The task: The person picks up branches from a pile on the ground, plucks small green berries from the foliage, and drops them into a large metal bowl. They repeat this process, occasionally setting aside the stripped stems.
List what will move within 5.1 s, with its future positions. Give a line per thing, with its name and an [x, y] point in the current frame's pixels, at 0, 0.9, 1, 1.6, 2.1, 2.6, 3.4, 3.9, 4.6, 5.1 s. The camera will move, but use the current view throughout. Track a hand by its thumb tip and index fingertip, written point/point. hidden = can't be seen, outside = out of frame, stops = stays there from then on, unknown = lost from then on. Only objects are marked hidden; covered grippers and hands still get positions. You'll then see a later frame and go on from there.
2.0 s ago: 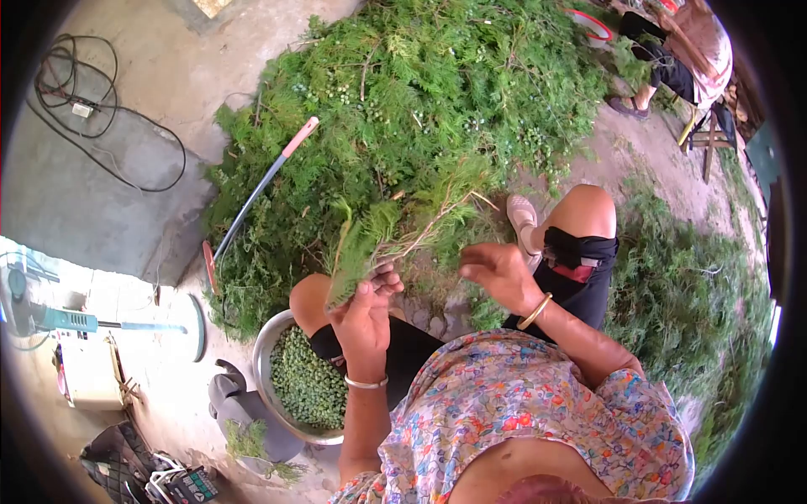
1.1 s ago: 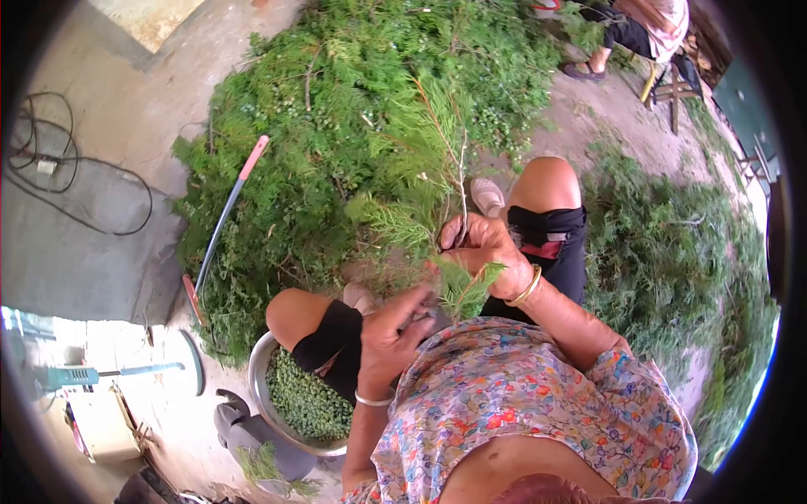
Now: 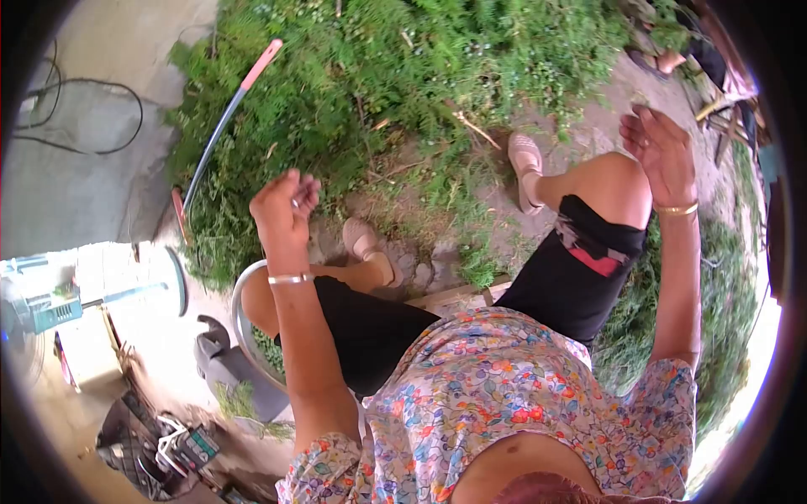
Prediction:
bare brown stick: hidden [363, 124] [362, 122] [365, 87] [386, 144] [447, 223] [464, 131] [342, 73] hidden hidden
long cypress branch with berries: hidden hidden hidden hidden hidden hidden [454, 45] [448, 70] [440, 35] [405, 51]
left hand: [293, 174]/[296, 172] [382, 160]/[362, 154] [384, 144]/[364, 144] [372, 106]/[380, 109] [406, 209]/[416, 224] [438, 271]/[440, 273] [445, 232]/[442, 212] [159, 55]/[177, 44] [296, 76]/[296, 69] [416, 96]/[386, 84]
right hand: [646, 113]/[632, 109] [453, 73]/[449, 78] [451, 73]/[449, 78] [459, 64]/[457, 72] [435, 92]/[441, 105] [407, 114]/[423, 130] [440, 86]/[462, 46] [437, 75]/[455, 76] [446, 18]/[449, 29] [410, 51]/[410, 61]

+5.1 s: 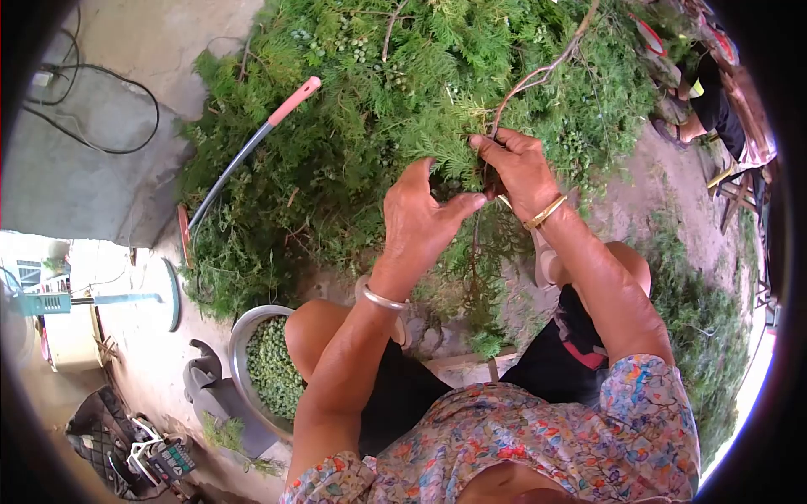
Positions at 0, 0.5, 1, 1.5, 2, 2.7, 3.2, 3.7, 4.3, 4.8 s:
long cypress branch with berries: [469, 136] [468, 144] [463, 151] [487, 155] [521, 140] [516, 135] [516, 133] [498, 132] [481, 153] [498, 144]
handful of green berries: hidden hidden hidden [479, 209] [409, 208] [323, 229] hidden hidden hidden hidden
left hand: [478, 196]/[446, 175] [467, 199]/[452, 187] [458, 183]/[453, 174] [479, 211]/[475, 194] [394, 171]/[420, 180] [302, 198]/[327, 193] [248, 342]/[228, 334] [479, 181]/[470, 155] [457, 171]/[464, 179] [473, 230]/[480, 241]
right hand: [476, 138]/[473, 147] [471, 155]/[472, 169] [471, 143]/[472, 161] [477, 143]/[485, 158] [562, 104]/[539, 103] [534, 102]/[520, 95] [539, 110]/[527, 110] [520, 114]/[507, 113] [487, 132]/[479, 134] [504, 116]/[495, 114]

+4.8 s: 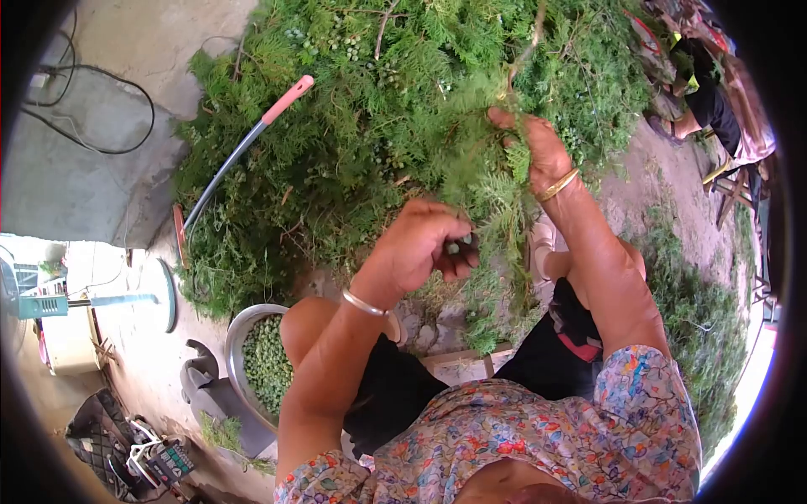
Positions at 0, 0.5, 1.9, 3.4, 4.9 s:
long cypress branch with berries: [489, 139] [488, 142] [504, 146] [555, 142] [532, 148]
handful of green berries: [458, 243] hidden hidden [448, 213] [465, 219]
left hand: [464, 224]/[471, 235] [462, 196]/[465, 185] [473, 172]/[440, 162] [438, 192]/[445, 204] [481, 185]/[474, 192]
right hand: [495, 111]/[487, 110] [510, 114]/[495, 108] [522, 125]/[503, 124] [580, 112]/[555, 101] [552, 118]/[532, 115]

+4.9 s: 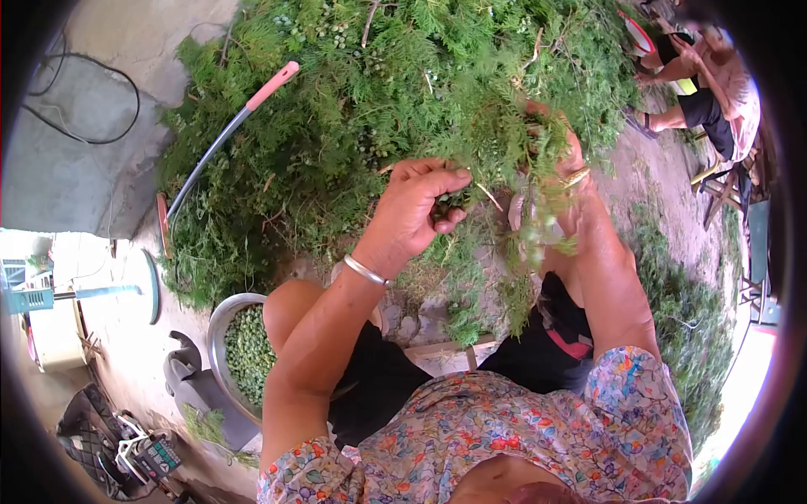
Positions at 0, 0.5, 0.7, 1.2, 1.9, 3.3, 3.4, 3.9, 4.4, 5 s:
long cypress branch with berries: [517, 136] [536, 111] [519, 117] [490, 133] [487, 121] [502, 119] [506, 118] [489, 140] [485, 152] [499, 137]
handful of green berries: [446, 204] [424, 224] [421, 222] [452, 238] [473, 282] hidden hidden hidden hidden hidden
left hand: [463, 170]/[456, 177] [429, 187]/[438, 204] [427, 182]/[438, 193] [475, 193]/[480, 213] [482, 239]/[492, 255] [444, 217]/[420, 184] [464, 216]/[446, 196] [500, 224]/[497, 224] [492, 245]/[484, 229] [514, 265]/[514, 284]
right hand: [539, 106]/[518, 104] [580, 90]/[560, 85] [551, 90]/[533, 86] [508, 106]/[497, 105] [522, 89]/[504, 85] [556, 97]/[541, 93] [563, 89]/[545, 88] [499, 115]/[493, 118] [494, 121]/[489, 125] [513, 117]/[508, 116]

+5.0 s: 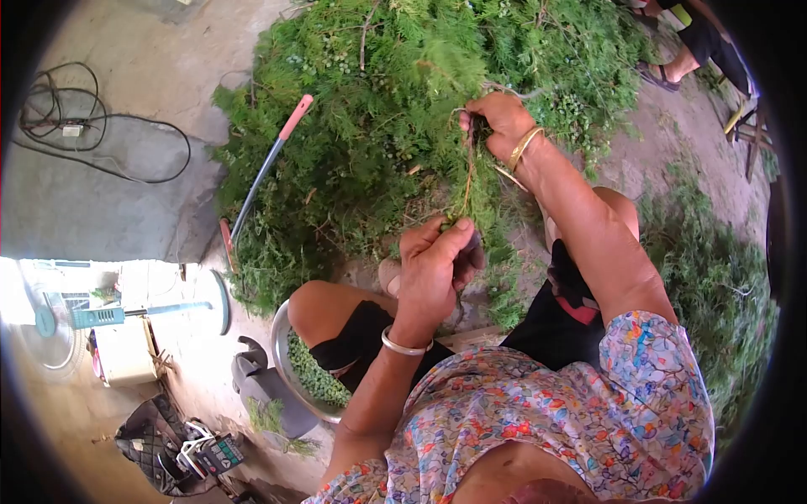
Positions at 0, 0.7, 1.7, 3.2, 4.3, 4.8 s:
long cypress branch with berries: [464, 120] [474, 116] [481, 107] [510, 105] [529, 103] [525, 101]
handful of green berries: hidden hidden hidden hidden [507, 271] [525, 231]
left hand: [461, 222]/[470, 240] [489, 241]/[481, 258] [504, 212]/[507, 217] [540, 202]/[532, 173] [515, 238]/[523, 247] [545, 195]/[543, 197]
right hand: [472, 99]/[467, 99] [485, 87]/[480, 91] [488, 83]/[481, 84] [517, 65]/[499, 63] [531, 56]/[515, 53] [528, 58]/[512, 58]

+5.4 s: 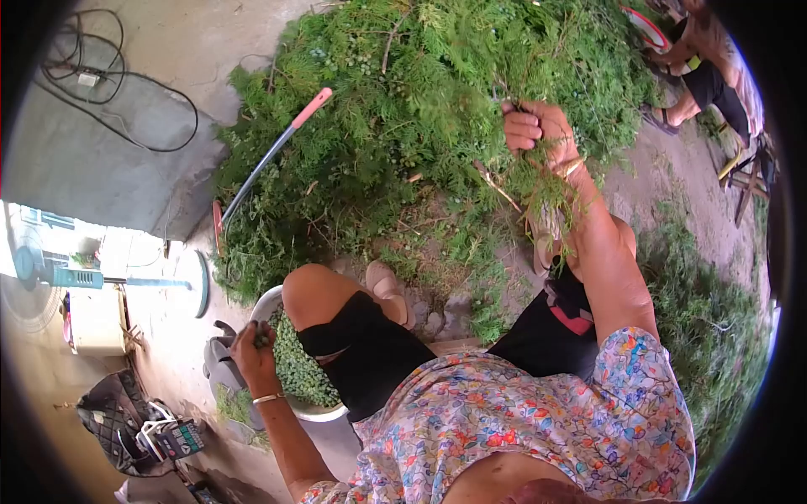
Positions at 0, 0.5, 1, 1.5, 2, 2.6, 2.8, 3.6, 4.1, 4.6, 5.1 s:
long cypress branch with berries: [511, 120] [504, 165] [507, 220] [357, 188] [355, 193] [361, 223] [509, 210] hidden hidden hidden hidden
left hand: [246, 323]/[250, 318] [267, 302]/[244, 286] [443, 270]/[439, 273] [381, 268]/[386, 280] [375, 262]/[378, 267] [365, 255]/[381, 246] [361, 262]/[369, 265] [376, 236]/[380, 239] [463, 219]/[465, 222] [478, 274]/[478, 276] [459, 230]/[459, 225]
right hand: [524, 99]/[510, 106] [557, 150]/[541, 169] [579, 207]/[509, 286] [451, 324]/[458, 298] [448, 330]/[451, 333] [490, 297]/[481, 308] [640, 238]/[630, 233] [692, 226]/[682, 219] [526, 109]/[517, 117] [540, 120]/[527, 128] [547, 127]/[531, 137]

